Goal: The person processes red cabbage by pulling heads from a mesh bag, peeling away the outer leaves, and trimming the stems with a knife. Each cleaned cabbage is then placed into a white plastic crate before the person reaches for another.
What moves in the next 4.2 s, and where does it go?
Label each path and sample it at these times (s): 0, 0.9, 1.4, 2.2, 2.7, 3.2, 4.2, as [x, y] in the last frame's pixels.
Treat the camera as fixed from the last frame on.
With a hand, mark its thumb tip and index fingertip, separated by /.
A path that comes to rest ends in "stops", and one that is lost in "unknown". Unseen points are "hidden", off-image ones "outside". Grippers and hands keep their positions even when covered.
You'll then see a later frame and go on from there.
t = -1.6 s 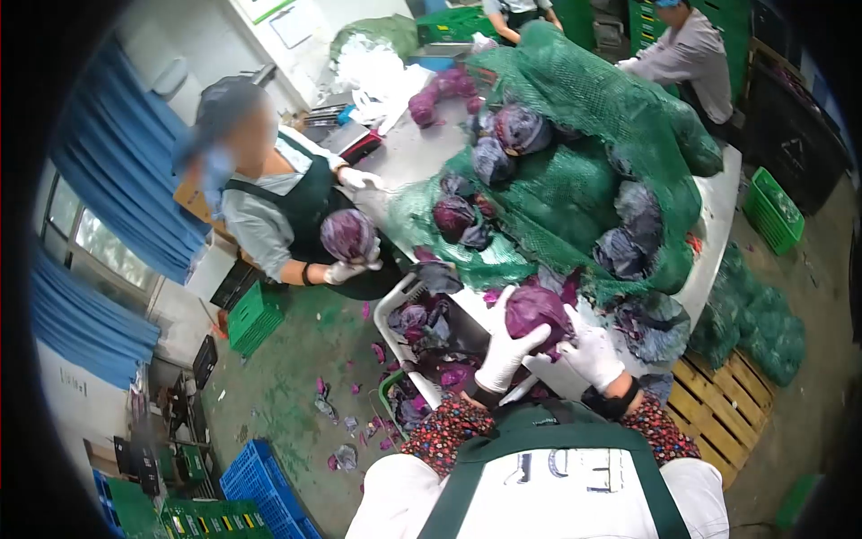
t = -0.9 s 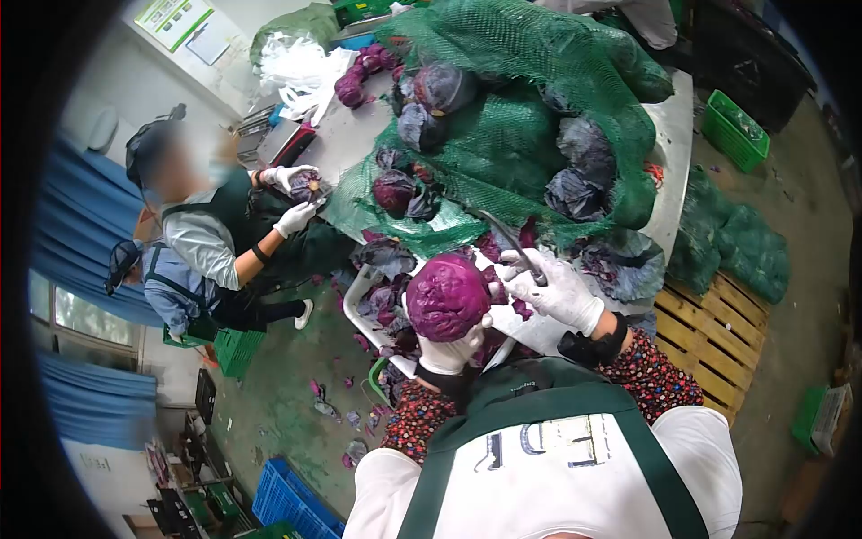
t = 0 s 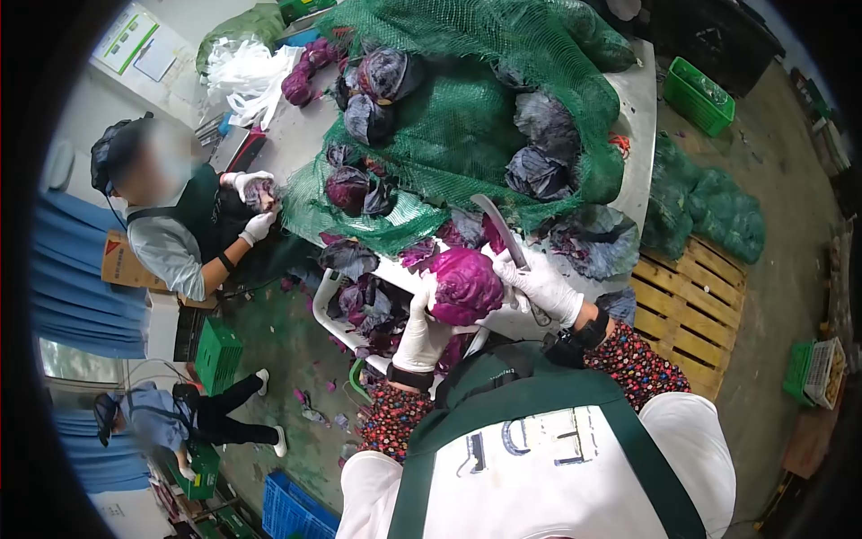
trimmed red cabbage: [465, 286] [310, 176] [302, 105] stops
curved knife: [502, 232] [589, 263] [645, 254] hidden hidden hidden hidden
leafy red cabbage: [541, 119] [541, 119] [541, 119] [541, 119] [541, 119] [543, 134] [492, 280]
bunch of gray-green cabbage leaves: [595, 243] [595, 243] [595, 243] [447, 255] [397, 255] hidden hidden
left hand: [423, 284]/[443, 267] [289, 160]/[287, 174] [438, 165]/[434, 136] [476, 341]/[494, 320] [401, 288]/[397, 272] [513, 102]/[521, 113] [493, 305]/[463, 254]
right hand: [498, 263]/[496, 269] [577, 286]/[576, 284] [629, 269]/[627, 264] [472, 293]/[474, 285] [514, 196]/[513, 181] [575, 126]/[585, 123] [514, 307]/[516, 263]

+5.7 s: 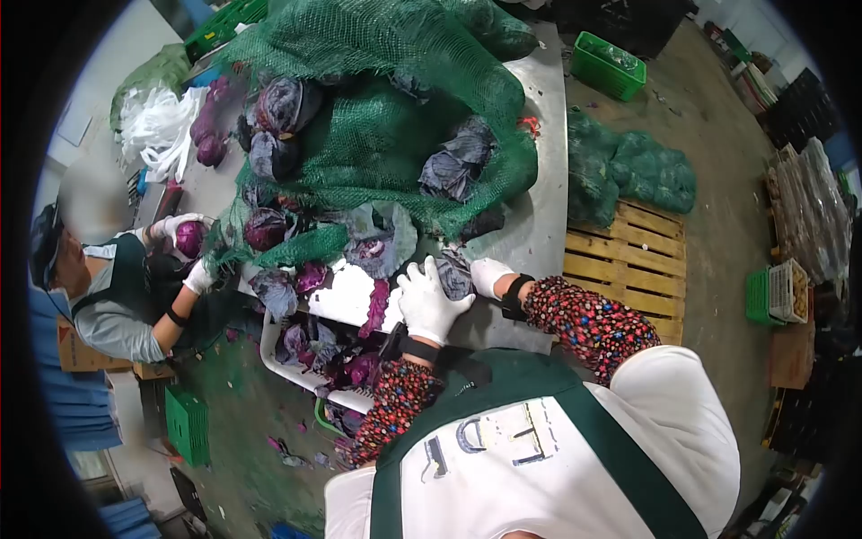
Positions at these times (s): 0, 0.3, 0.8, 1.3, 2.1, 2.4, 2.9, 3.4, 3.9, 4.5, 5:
curved knife: hidden hidden [435, 263] [429, 265] hidden hidden hidden hidden hidden [467, 240] [420, 277]
leafy red cabbage: [446, 278] [424, 306] [420, 302] [410, 300] [386, 313] [413, 305] [418, 296] [420, 318] [436, 286] [419, 296] [417, 286]
cupped purple cabbage leaf: hidden hidden hidden hidden [448, 280] [517, 254] stops
left hand: [465, 299]/[423, 260] [435, 327]/[392, 290] [424, 319]/[387, 285] [417, 299]/[369, 281] [390, 329]/[359, 305] [438, 320]/[387, 285] [443, 313]/[399, 273] [424, 345]/[395, 288] [453, 303]/[412, 263] [433, 315]/[391, 277] [439, 306]/[395, 267]
right hand: [472, 280]/[474, 280] [482, 267]/[484, 267] [445, 283]/[450, 267] [431, 282]/[441, 278] [469, 258]/[474, 251] [445, 292]/[447, 262] [444, 273]/[445, 257] [452, 255]/[454, 235] [457, 278]/[457, 259] [469, 242]/[475, 237] [439, 289]/[442, 255]

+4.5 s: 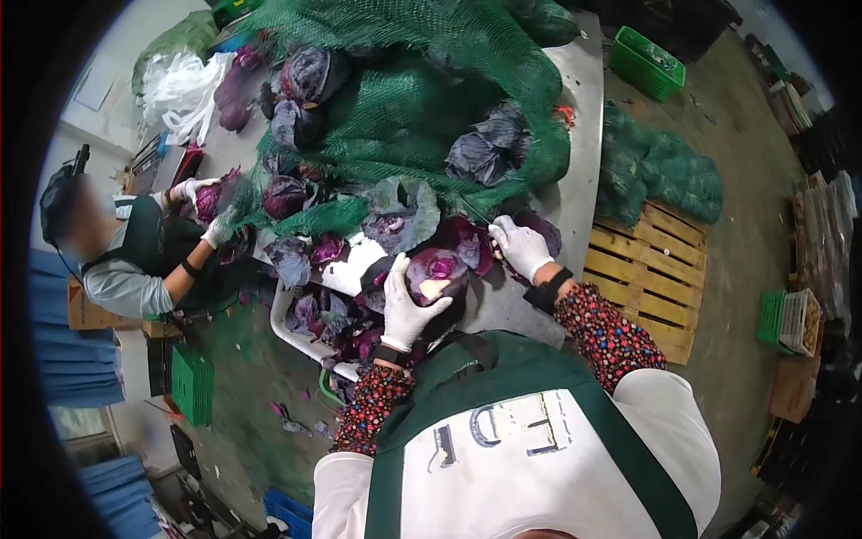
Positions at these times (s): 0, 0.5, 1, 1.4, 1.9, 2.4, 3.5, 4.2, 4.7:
curved knife: [490, 226] [438, 259] [458, 238] [473, 222] [466, 248] [457, 275] hidden [470, 218] [460, 233]
leafy red cabbage: [435, 279] [434, 269] [453, 256] [418, 290] [435, 272] [448, 275] [451, 274] [428, 304] [451, 292]
left hand: [447, 299]/[408, 257] [454, 291]/[414, 247] [471, 278]/[431, 236] [429, 318]/[396, 268] [455, 295]/[406, 252] [461, 300]/[419, 249] [465, 299]/[431, 250] [442, 330]/[402, 292] [448, 323]/[429, 266]
right hand: [492, 228]/[499, 224] [456, 274]/[462, 239] [477, 235]/[477, 233] [479, 225]/[489, 214] [463, 265]/[463, 247] [487, 283]/[484, 273] [468, 260]/[472, 244] [472, 226]/[482, 224] [443, 266]/[448, 253]

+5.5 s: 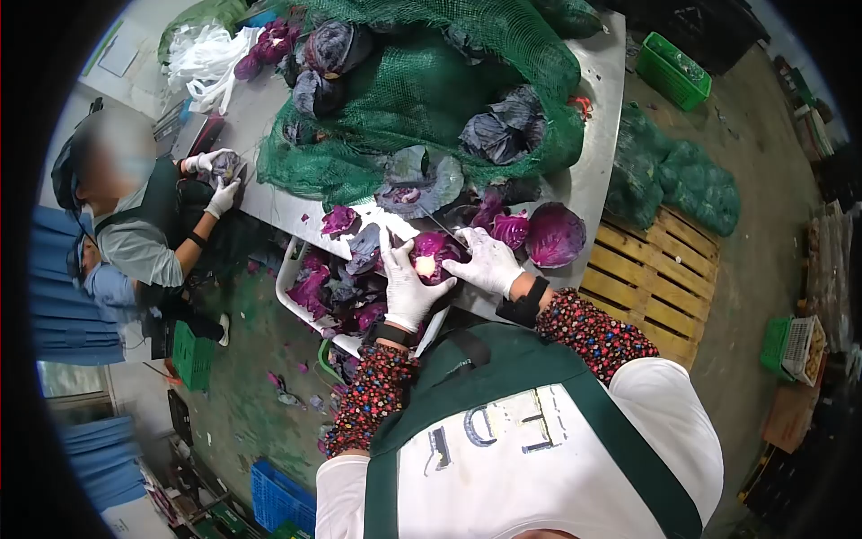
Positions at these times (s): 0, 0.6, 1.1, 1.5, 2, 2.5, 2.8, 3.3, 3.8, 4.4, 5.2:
curved knife: [447, 232] [471, 221] [474, 206] [478, 187] [461, 213] [468, 219] [459, 226] [473, 257] hidden hidden hidden
leafy red cabbage: [432, 257] [431, 261] [410, 235] [434, 223] [395, 278] [410, 277] [437, 262] [458, 244] [469, 234] [448, 262] [465, 262]
left hand: [448, 277]/[408, 240] [446, 281]/[416, 237] [391, 254]/[394, 219] [432, 278]/[429, 225] [367, 275]/[408, 241] [395, 271]/[407, 246] [448, 275]/[409, 238] [476, 265]/[434, 218] [483, 257]/[448, 213] [452, 274]/[432, 239] [468, 278]/[448, 232]
right hand: [446, 262]/[461, 230] [477, 243]/[479, 244] [499, 229]/[502, 205] [471, 236]/[464, 184] [455, 250]/[442, 248] [461, 254]/[459, 239] [458, 260]/[457, 241] [498, 267]/[499, 250] [504, 239]/[504, 234] [470, 254]/[479, 232] [483, 224]/[479, 217]

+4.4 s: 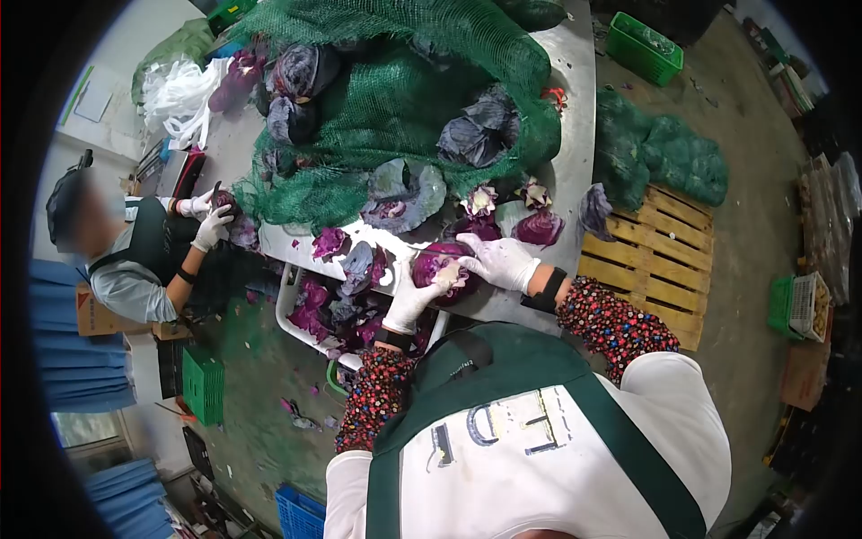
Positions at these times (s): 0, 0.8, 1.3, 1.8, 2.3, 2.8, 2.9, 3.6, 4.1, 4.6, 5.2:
curved knife: hidden hidden hidden hidden hidden [431, 265] [432, 261] hidden hidden hidden [443, 220]
leafy red cabbage: [440, 271] [457, 269] [434, 268] [436, 259] [422, 275] [425, 259] [426, 257] [441, 263] [428, 259] [437, 252] [440, 249]
left hand: [446, 283]/[422, 250] [462, 285]/[437, 242] [440, 276]/[418, 248] [446, 265]/[422, 242] [418, 285]/[401, 274] [434, 273]/[414, 252] [435, 271]/[419, 253] [458, 282]/[418, 245] [442, 275]/[417, 237] [453, 279]/[421, 230] [458, 265]/[409, 234]
right hand: [462, 260]/[468, 238] [471, 228]/[467, 222] [454, 264]/[451, 226] [457, 252]/[449, 239] [449, 233]/[460, 223] [452, 270]/[447, 231] [451, 266]/[447, 228] [459, 217]/[468, 213] [445, 264]/[435, 231] [440, 246]/[442, 212] [441, 238]/[458, 227]

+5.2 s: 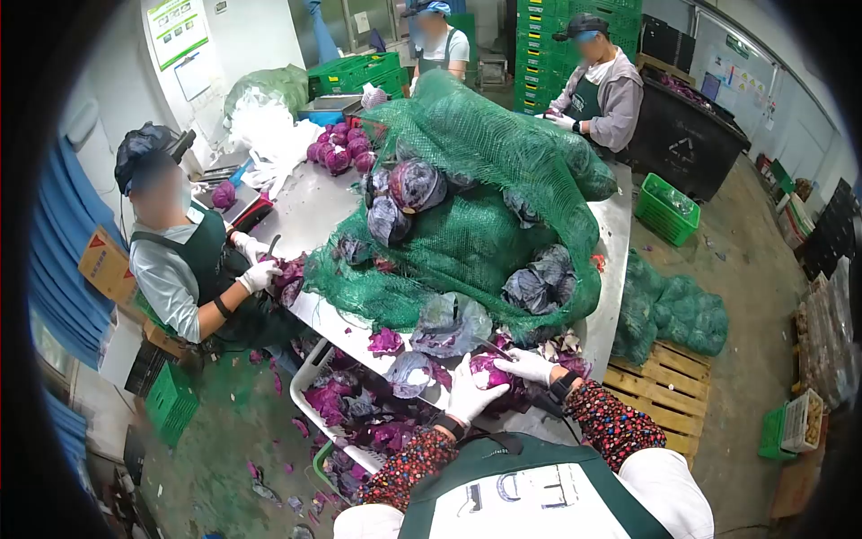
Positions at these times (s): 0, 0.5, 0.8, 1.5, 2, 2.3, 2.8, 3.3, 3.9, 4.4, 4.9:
curved knife: [496, 350] [502, 350] [503, 350] [512, 339] [508, 344] [506, 347] [508, 357] [502, 366] [517, 336] [512, 338] [507, 341]
leafy red cabbage: [489, 373] [494, 372] [497, 375] [495, 381] [483, 383] [490, 381] [490, 369] [494, 359] [513, 364] [496, 365] [496, 378]
left hand: [505, 389]/[465, 355] [503, 391]/[480, 348] [504, 392]/[487, 348] [503, 400]/[484, 353] [487, 402]/[456, 366] [499, 391]/[459, 365] [501, 391]/[467, 348] [504, 383]/[477, 339] [514, 387]/[500, 336] [499, 386]/[478, 354] [503, 399]/[489, 353]
right hand: [494, 364]/[503, 359] [506, 367]/[506, 371] [512, 373]/[508, 371] [517, 348]/[523, 350] [491, 365]/[495, 340] [500, 368]/[503, 360] [519, 376]/[522, 365] [527, 373]/[526, 370] [531, 348]/[533, 342] [502, 356]/[507, 337] [503, 359]/[506, 354]

